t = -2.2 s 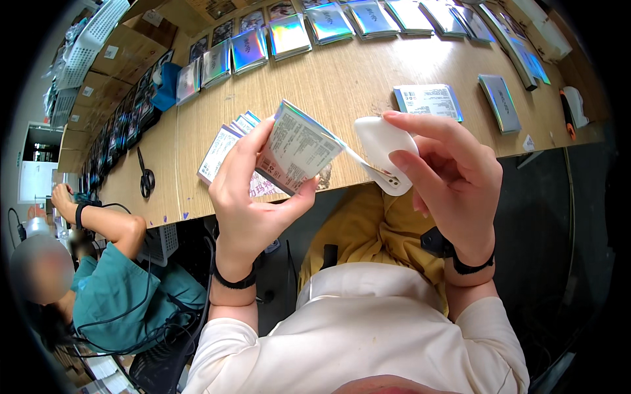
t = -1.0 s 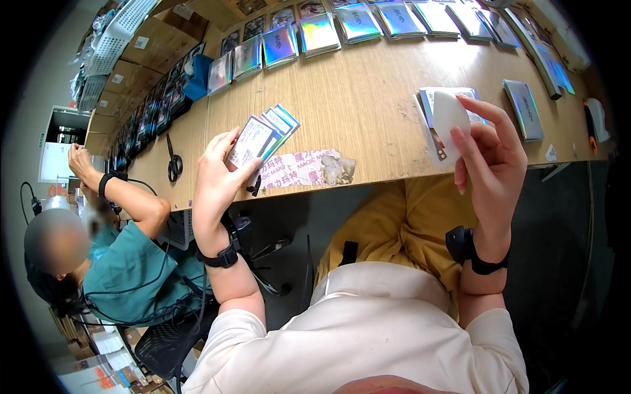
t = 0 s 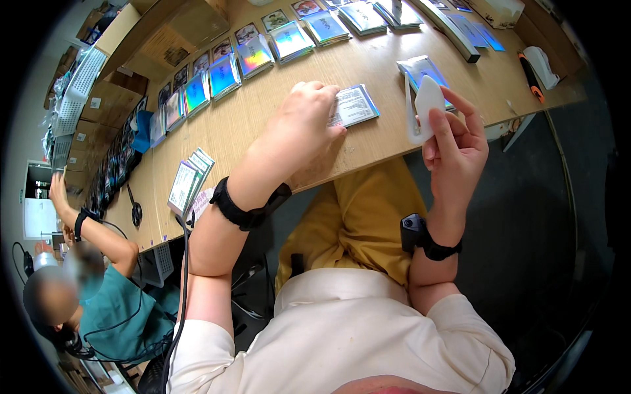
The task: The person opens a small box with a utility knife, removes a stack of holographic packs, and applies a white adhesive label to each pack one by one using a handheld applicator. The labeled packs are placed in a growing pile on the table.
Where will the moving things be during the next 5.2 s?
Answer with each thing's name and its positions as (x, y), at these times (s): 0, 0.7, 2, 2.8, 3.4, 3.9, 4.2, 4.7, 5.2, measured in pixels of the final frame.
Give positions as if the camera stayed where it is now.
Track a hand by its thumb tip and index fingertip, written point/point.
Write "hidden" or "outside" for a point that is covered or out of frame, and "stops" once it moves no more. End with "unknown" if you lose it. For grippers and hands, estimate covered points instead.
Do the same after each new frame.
white plastic letter opener: (426, 108) (305, 145) (257, 160) (263, 164) (264, 173) (270, 166) (268, 160) (274, 127) (318, 122)
holographic foil card pack: (350, 106) (234, 157) (214, 170) (206, 174) (211, 177) (222, 183) (242, 194) (261, 210) (182, 186)
left hand: (339, 126)/(337, 92) (245, 178)/(246, 141) (235, 195)/(216, 157) (231, 198)/(189, 164) (242, 202)/(201, 156) (252, 200)/(209, 163) (269, 211)/(231, 170) (275, 226)/(254, 185) (191, 190)/(175, 175)
right hand: (437, 110)/(441, 91) (318, 146)/(315, 112) (267, 162)/(261, 132) (279, 167)/(262, 137) (278, 174)/(262, 144) (284, 164)/(267, 139) (284, 153)/(267, 131) (286, 123)/(279, 97) (328, 118)/(328, 92)

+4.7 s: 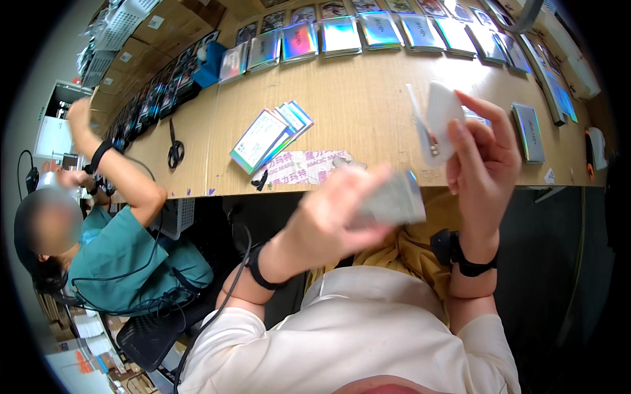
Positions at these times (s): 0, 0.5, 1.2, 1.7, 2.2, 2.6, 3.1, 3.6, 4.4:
white plastic letter opener: (440, 122) (472, 136) (520, 145) (527, 153) (518, 156) (478, 170) (459, 168) (456, 174) (460, 182)
holographic foil card pack: (387, 201) (256, 138) (271, 125) stops
holographic foil card pack: (473, 116) (473, 116) (473, 116) (483, 127) (476, 111) (416, 146) (400, 145) (395, 141) (402, 152)
left hand: (379, 219)/(386, 170) (266, 146)/(247, 123) (277, 141)/(256, 104) (461, 144)/(468, 106) (452, 134)/(441, 80) (398, 171)/(389, 112) (390, 177)/(375, 117) (391, 177)/(362, 107) (387, 191)/(363, 114)
right hand: (456, 125)/(456, 96) (486, 138)/(489, 113) (529, 152)/(534, 134) (534, 157)/(537, 144) (527, 158)/(529, 143) (486, 176)/(495, 147) (466, 174)/(475, 141) (463, 181)/(471, 152) (467, 187)/(475, 154)

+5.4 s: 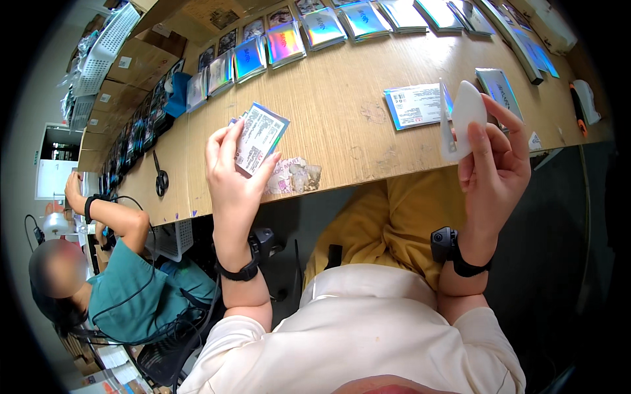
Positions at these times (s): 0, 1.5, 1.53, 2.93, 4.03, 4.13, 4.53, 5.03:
white plastic letter opener: (465, 118) (491, 120) (490, 120) (405, 155) (406, 164) stops
holographic foil card pack: (258, 139) (291, 139) stops
holographic foil card pack: (416, 105) (419, 95) (417, 96) (332, 163) (325, 160) (328, 161) (330, 165) (377, 196)
left hand: (273, 155)/(243, 125) (407, 109)/(406, 72) (405, 113)/(404, 75) (310, 171)/(313, 140) (291, 167)/(292, 138) (297, 170)/(303, 142) (316, 173)/(320, 153) (364, 206)/(373, 191)
right hand: (476, 125)/(484, 98) (501, 125)/(505, 108) (500, 125)/(504, 107) (412, 163)/(418, 127) (412, 174)/(417, 137) (412, 173)/(417, 136) (413, 173)/(412, 135) (415, 170)/(411, 136)

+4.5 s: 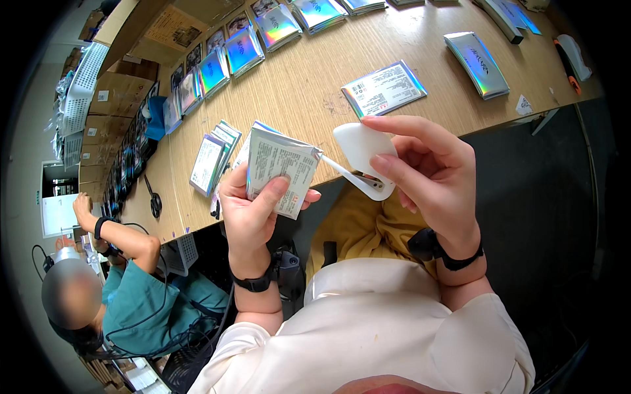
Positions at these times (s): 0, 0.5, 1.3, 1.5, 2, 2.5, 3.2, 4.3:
white plastic letter opener: (364, 158) (363, 155) (442, 99) (473, 92) (485, 95) (451, 112) (420, 139) (402, 161)
holographic foil card pack: (282, 171) (338, 195) (249, 154) (255, 154) stops
holographic foil card pack: (384, 91) (384, 91) (384, 91) (384, 91) (370, 125) (340, 134) (318, 156) (344, 196)
left hand: (280, 178)/(284, 156) (336, 204)/(345, 187) (249, 161)/(231, 134) (287, 153)/(270, 115) (386, 152)/(370, 111) (348, 132)/(346, 114) (310, 151)/(316, 129) (336, 202)/(339, 181)
right hand: (379, 164)/(368, 123) (381, 160)/(368, 124) (451, 107)/(459, 72) (482, 99)/(489, 71) (494, 105)/(498, 79) (457, 117)/(463, 83) (427, 147)/(435, 103) (417, 163)/(408, 129)

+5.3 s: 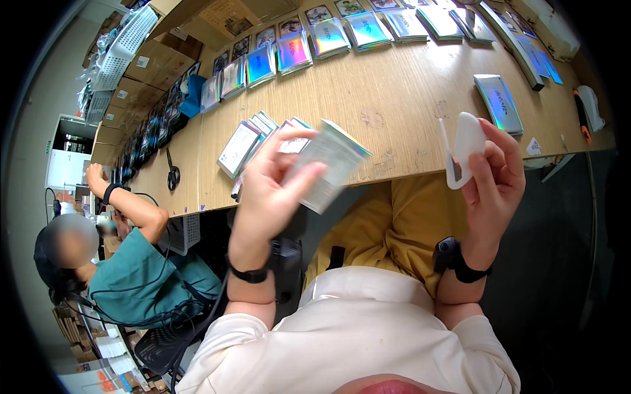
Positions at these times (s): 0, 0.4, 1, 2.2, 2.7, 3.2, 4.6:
white plastic letter opener: (465, 148) (472, 132) (533, 136) (546, 128) (546, 128) (546, 128) (540, 123)
holographic foil card pack: (326, 165) (281, 150) (270, 142) stops
stack of holographic packs: (498, 103) (498, 103) (498, 103) (481, 114) (400, 135) (389, 126) (390, 125)
left hand: (320, 172)/(317, 144) (271, 158)/(267, 131) (466, 135)/(478, 94) (476, 101)/(487, 99) (370, 141)/(398, 145) (365, 141)/(373, 112) (395, 133)/(387, 86)
right hand: (469, 152)/(475, 121) (479, 137)/(486, 111) (539, 142)/(545, 131) (492, 146)/(499, 123) (433, 148)/(434, 100) (406, 134)/(404, 99) (536, 122)/(549, 124)

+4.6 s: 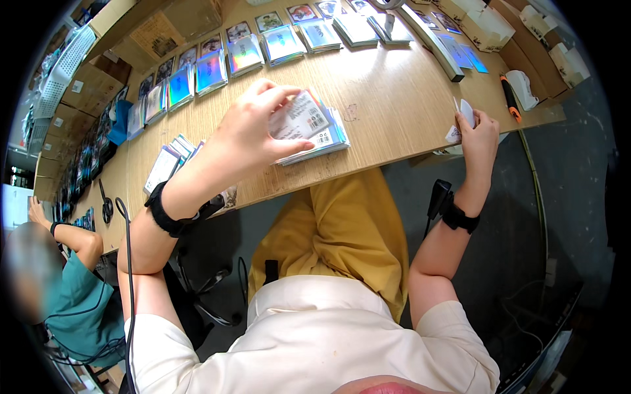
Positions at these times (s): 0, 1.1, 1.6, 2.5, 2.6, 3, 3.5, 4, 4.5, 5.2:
white plastic letter opener: (465, 114) (282, 163) (290, 147) (299, 131) (291, 146) (274, 168) (271, 166) (275, 167) (279, 168) (270, 166)
holographic foil card pack: (298, 118) (229, 199) (221, 178) (219, 158) (220, 158) (218, 158) (216, 158) (218, 159) (211, 160) (226, 168)
left hand: (307, 141)/(298, 96) (221, 187)/(224, 155) (212, 183)/(215, 150) (203, 176)/(205, 154) (199, 169)/(205, 149) (200, 169)/(202, 145) (200, 170)/(199, 146) (202, 170)/(201, 146) (200, 181)/(179, 148) (241, 198)/(204, 149)
right hand: (461, 113)/(476, 114) (289, 169)/(294, 132) (291, 157)/(288, 128) (298, 148)/(299, 107) (296, 156)/(302, 104) (281, 177)/(279, 125) (278, 178)/(276, 125) unknown

